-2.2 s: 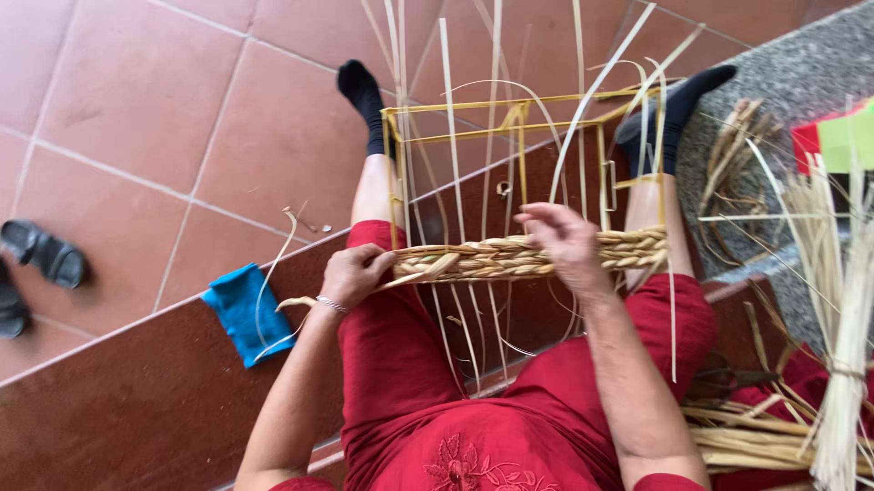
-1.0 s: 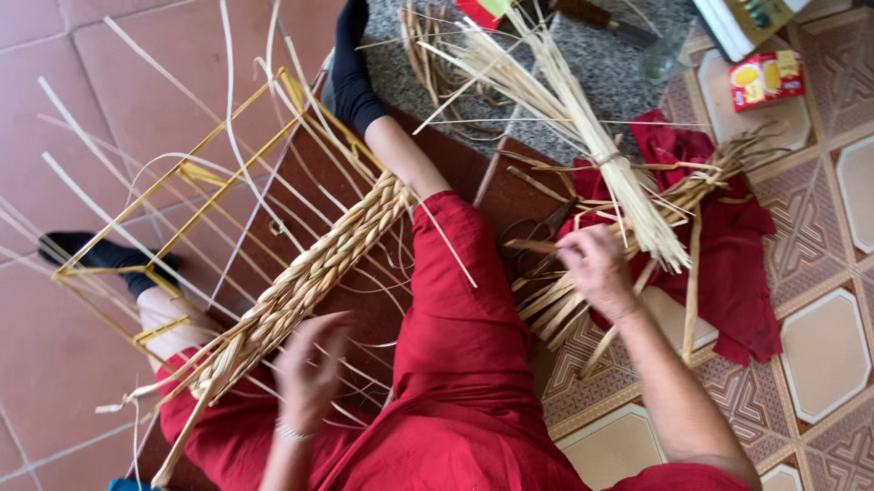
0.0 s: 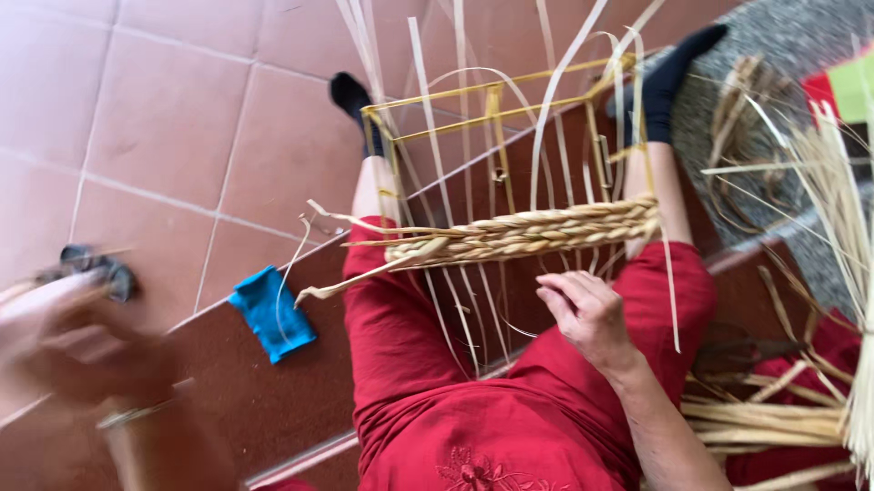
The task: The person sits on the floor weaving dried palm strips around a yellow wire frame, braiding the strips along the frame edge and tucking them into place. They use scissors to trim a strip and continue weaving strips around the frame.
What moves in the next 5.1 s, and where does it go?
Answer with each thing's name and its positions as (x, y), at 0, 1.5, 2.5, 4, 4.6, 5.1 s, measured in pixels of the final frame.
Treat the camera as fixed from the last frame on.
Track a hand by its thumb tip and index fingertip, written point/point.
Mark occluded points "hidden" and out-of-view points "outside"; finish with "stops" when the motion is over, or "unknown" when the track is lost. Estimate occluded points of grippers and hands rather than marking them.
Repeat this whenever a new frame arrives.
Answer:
thick dried palm strip: hidden (339, 258) (394, 166) (327, 251) (347, 244) (252, 199)
right hand: (543, 290)/(544, 280) (460, 226)/(457, 207) (449, 235)/(444, 229) (438, 228)/(435, 213) (426, 229)/(419, 227) (422, 239)/(420, 231)

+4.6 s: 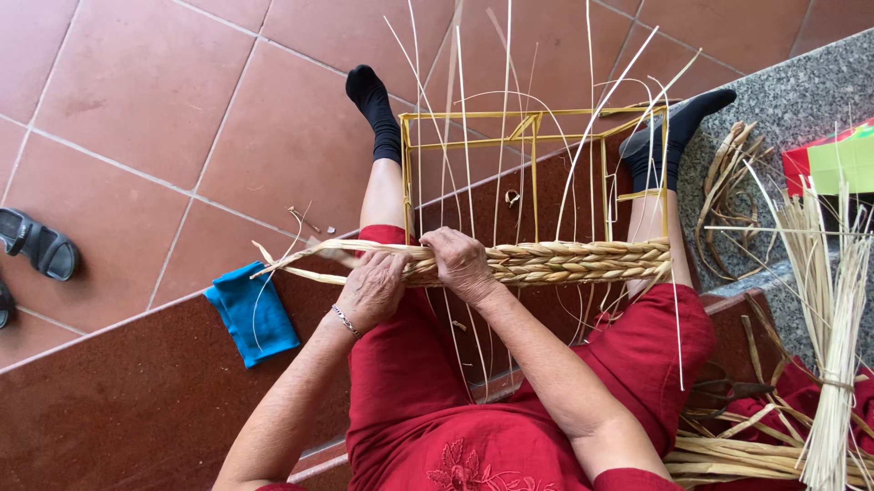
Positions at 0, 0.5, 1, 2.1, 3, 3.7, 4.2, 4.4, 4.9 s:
thick dried palm strip: (348, 247) (257, 188) (398, 164) (448, 175) (260, 229) (412, 137) (400, 210) (348, 271) (307, 246)
left hand: (400, 277)/(404, 263) (376, 248)/(384, 233) (414, 215)/(410, 207) (405, 267)/(396, 269) (369, 249)/(362, 233) (419, 212)/(410, 185) (365, 238)/(373, 245) (333, 255)/(339, 259) (243, 230)/(259, 224)
right hand: (432, 241)/(425, 238) (427, 251)/(425, 243) (431, 244)/(431, 236) (431, 246)/(437, 247) (422, 251)/(421, 240) (411, 246)/(425, 249) (523, 240)/(518, 236) (608, 246)/(604, 241) (614, 252)/(609, 246)

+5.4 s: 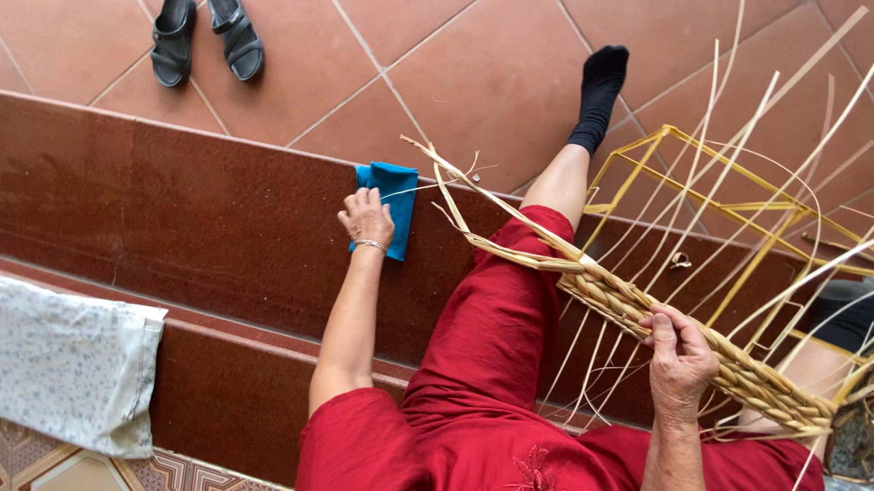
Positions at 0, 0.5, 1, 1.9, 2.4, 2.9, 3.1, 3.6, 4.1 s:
thick dried palm strip: (492, 199) (492, 201) (482, 190) (494, 198) (481, 133) (691, 159) (733, 154) (733, 191) (690, 150)
thin pale binding strip: (410, 191) (352, 213) (345, 218) (423, 282) (467, 319) (486, 276) (487, 276) (483, 279) (478, 286)
left hand: (390, 200)/(378, 184) (354, 216)/(359, 220) (356, 241)/(362, 229) (546, 280)/(555, 275) (551, 282)/(555, 276) (570, 267)/(551, 243) (571, 248)/(555, 234) (576, 237)/(549, 197) (584, 245)/(592, 225)
right hand: (658, 316)/(655, 305) (557, 283)/(558, 265) (502, 256)/(511, 249) (563, 214)/(561, 205) (543, 232)/(550, 226) (590, 233)/(581, 228) (595, 230)/(584, 225) (598, 236)/(593, 231) (605, 252)/(598, 248)

